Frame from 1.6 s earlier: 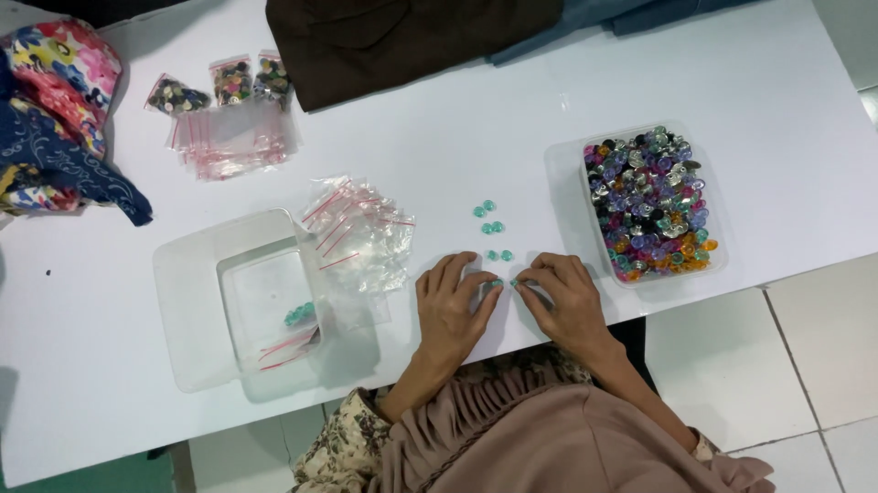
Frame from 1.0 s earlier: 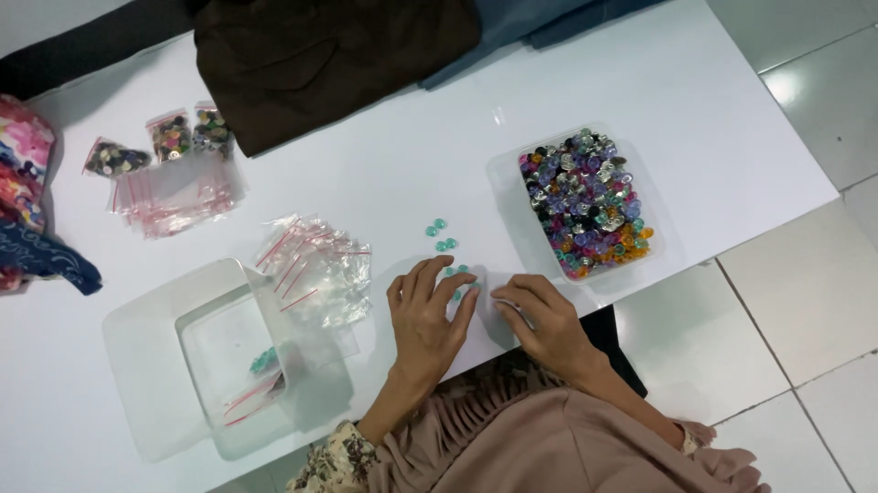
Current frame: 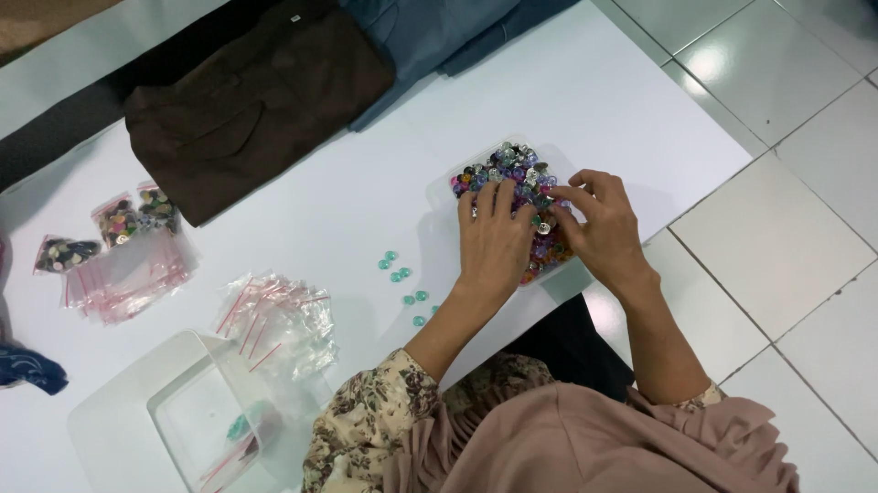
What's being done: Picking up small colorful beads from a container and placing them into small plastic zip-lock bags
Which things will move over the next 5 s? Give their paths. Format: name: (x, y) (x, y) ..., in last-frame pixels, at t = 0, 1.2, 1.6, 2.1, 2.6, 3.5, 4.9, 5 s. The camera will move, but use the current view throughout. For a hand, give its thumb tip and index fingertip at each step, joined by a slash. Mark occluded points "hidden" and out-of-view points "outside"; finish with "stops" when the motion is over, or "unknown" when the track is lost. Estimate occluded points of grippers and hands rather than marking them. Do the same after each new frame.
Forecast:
small clear zip-lock bag: hidden hidden hidden hidden hidden (301, 397) (346, 240) (336, 243)
left hand: (529, 229)/(527, 212) (371, 251)/(363, 242) (371, 257)/(363, 250) (374, 260)/(368, 250) (387, 313)/(385, 306) (330, 417)/(327, 410) (347, 252)/(344, 250) (343, 243)/(337, 242)
right hand: (556, 205)/(555, 193) (383, 238)/(379, 231) (384, 247)/(378, 239) (393, 248)/(385, 239) (423, 284)/(416, 274) (311, 385)/(308, 373) (371, 230)/(366, 216) (360, 234)/(353, 222)

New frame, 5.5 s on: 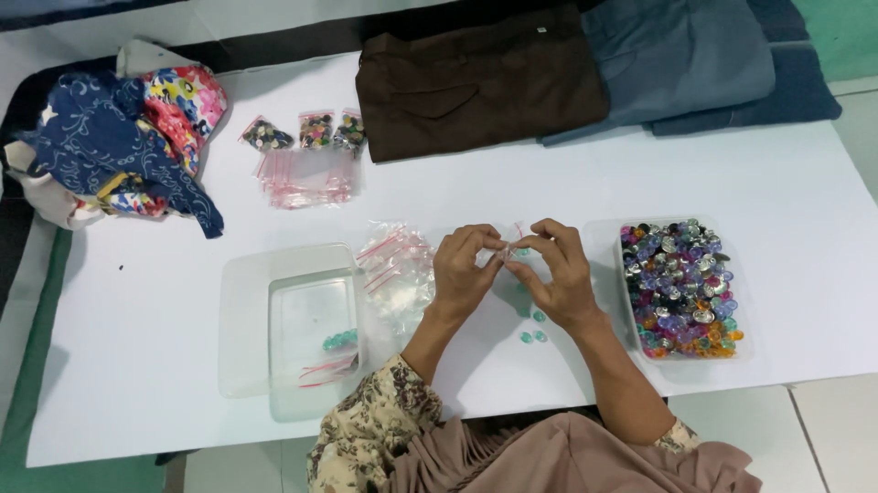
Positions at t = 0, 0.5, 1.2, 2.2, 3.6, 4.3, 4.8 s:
small clear zip-lock bag: (509, 246) (515, 239) (497, 242) (485, 232) (501, 246) (486, 226) (472, 221)
teal bead: (524, 252) (524, 252) (524, 252) (520, 246) (540, 244) hidden hidden
left hand: (504, 249)/(501, 246) (523, 263)/(509, 211) (514, 257)/(497, 221) (506, 249)/(480, 212) (520, 258)/(506, 223) (505, 245)/(484, 210) (493, 233)/(471, 203)
right hand: (506, 261)/(518, 241) (520, 255)/(524, 256) (543, 239)/(539, 231) (513, 248)/(512, 240) (532, 243)/(533, 229) (528, 249)/(529, 233) (519, 270)/(513, 260)

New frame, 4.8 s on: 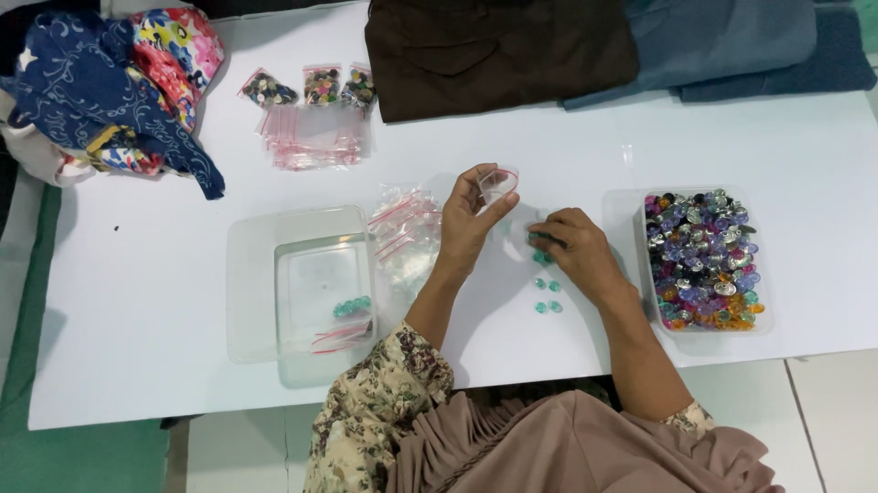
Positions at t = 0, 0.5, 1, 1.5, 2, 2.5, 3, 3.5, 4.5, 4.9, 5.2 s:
small clear zip-lock bag: (495, 186) (515, 208) (525, 216) (533, 221) (521, 212) (499, 192) (521, 218) (538, 233) (523, 207) (523, 209) (528, 213)
teal bead: (532, 238) (545, 222) (558, 212) hidden hidden hidden hidden hidden hidden hidden hidden
teal bead: (542, 237) (554, 222) (566, 213) hidden hidden hidden hidden hidden hidden hidden hidden
teal bead: (538, 256) (538, 256) (538, 256) (538, 256) (538, 256) (536, 260) (561, 241) (570, 236) hidden hidden hidden
teal bead: (547, 259) (547, 259) (547, 259) (547, 259) (547, 259) (546, 260) (571, 243) (578, 238) hidden hidden hidden
teal bead: (539, 283) (539, 283) (539, 283) (539, 283) (539, 283) (539, 283) (539, 283) (539, 283) (539, 283) (538, 287) (562, 262)
teal bead: (554, 285) (554, 285) (554, 285) (554, 285) (554, 285) (554, 285) (554, 285) (554, 285) (554, 285) (550, 288) (570, 263)
left hand: (517, 199)/(494, 167) (535, 218)/(521, 182) (543, 229)/(534, 190) (551, 235)/(542, 196) (543, 226)/(527, 184) (520, 206)/(497, 170) (543, 235)/(528, 192) (555, 252)/(552, 210) (540, 227)/(524, 187) (542, 229)/(523, 189) (547, 234)/(530, 193)
right hand: (537, 239)/(532, 229) (542, 228)/(541, 215) (552, 217)/(560, 202) (550, 216)/(559, 205) (563, 215)/(563, 209) (539, 262)/(536, 251) (560, 246)/(562, 232) (575, 237)/(576, 224) (556, 279)/(556, 260) (542, 290)/(541, 279) (557, 266)/(555, 253)

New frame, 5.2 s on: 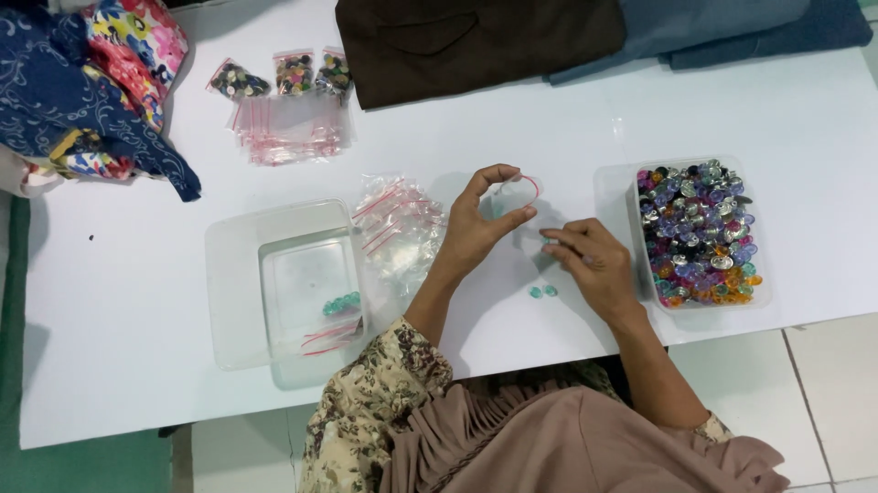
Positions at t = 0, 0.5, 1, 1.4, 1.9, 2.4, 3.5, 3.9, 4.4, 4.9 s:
small clear zip-lock bag: (513, 194) (525, 210) (529, 213) (533, 219) (523, 200) (522, 198) (518, 198) (517, 201) (523, 194) (526, 206)
teal bead: (535, 292) (535, 292) (535, 292) (535, 292) (535, 292) (538, 293) (549, 186) (559, 188) hidden hidden
teal bead: (550, 290) (550, 290) (550, 290) (550, 290) (550, 290) hidden (559, 189) hidden hidden hidden
teal bead: (551, 242) (561, 206) hidden hidden hidden hidden hidden hidden hidden hidden
teal bead: (560, 244) (568, 208) hidden hidden hidden hidden hidden hidden hidden hidden
left hand: (534, 215)/(514, 173) (547, 226)/(535, 185) (549, 228)/(539, 188) (552, 237)/(545, 196) (540, 222)/(525, 179) (542, 220)/(524, 178) (539, 219)/(521, 176) (539, 218)/(523, 176) (538, 205)/(525, 165) (503, 176)/(543, 175)
right hand: (546, 247)/(543, 234) (559, 208)/(563, 192) (564, 208)/(572, 192) (557, 210)/(563, 196) (552, 278)/(554, 259) (541, 296)/(536, 285) (552, 188)/(554, 172) (552, 187)/(555, 171) (566, 181)/(566, 166) (537, 210)/(539, 203)

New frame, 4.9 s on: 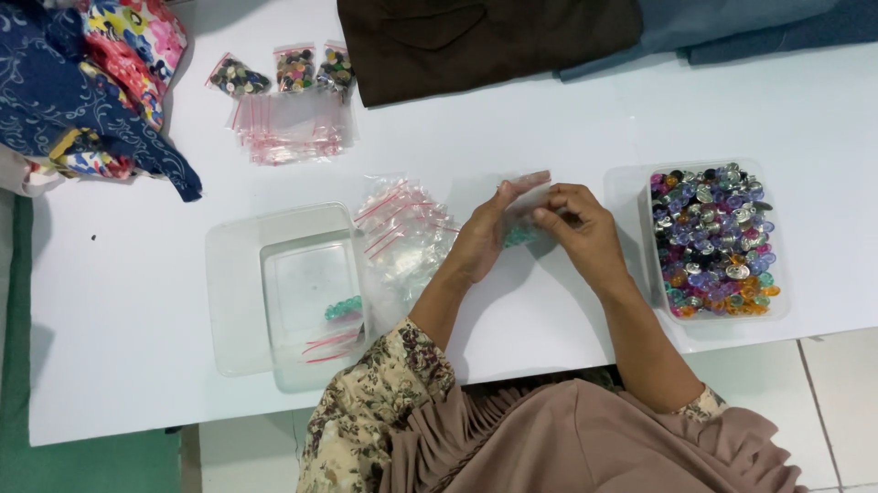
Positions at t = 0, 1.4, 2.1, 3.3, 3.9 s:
small clear zip-lock bag: (525, 208) (556, 183) (562, 179) (569, 194) (564, 191)
left hand: (500, 178)/(543, 176) (540, 215)/(536, 183) (541, 210)/(535, 177) (547, 217)/(542, 200) (539, 207)/(533, 193)
right hand: (536, 212)/(539, 205) (545, 207)/(548, 202) (548, 205)/(548, 197) (557, 202)/(559, 194) (557, 197)/(559, 195)

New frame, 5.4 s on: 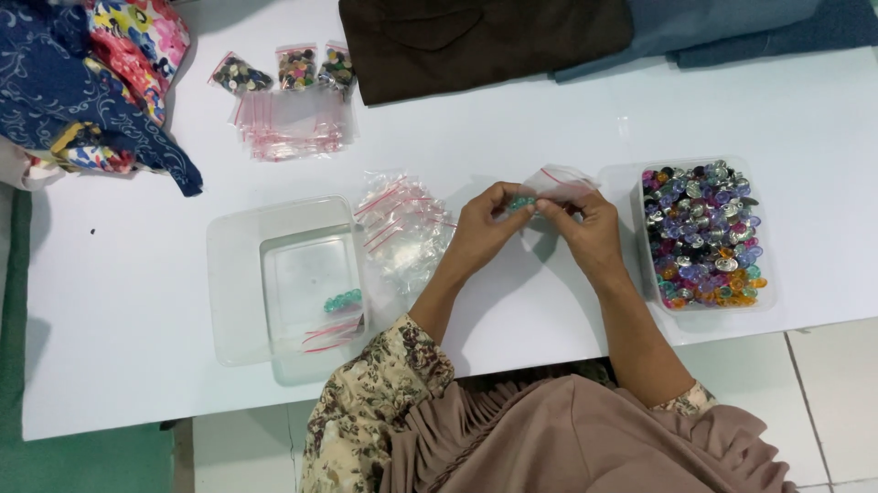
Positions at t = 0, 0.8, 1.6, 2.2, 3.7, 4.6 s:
small clear zip-lock bag: (551, 189) (539, 184) (541, 170) (546, 182) (565, 178) (568, 188)
left hand: (535, 213)/(533, 194) (536, 210)/(530, 199) (539, 211)/(532, 195) (537, 210)/(531, 193) (552, 226)/(543, 205) (544, 210)/(540, 201)
right hand: (538, 205)/(544, 196) (539, 200)/(544, 188) (539, 196)/(541, 192) (542, 201)/(545, 199) (560, 195)/(556, 196) (551, 199)/(549, 203)

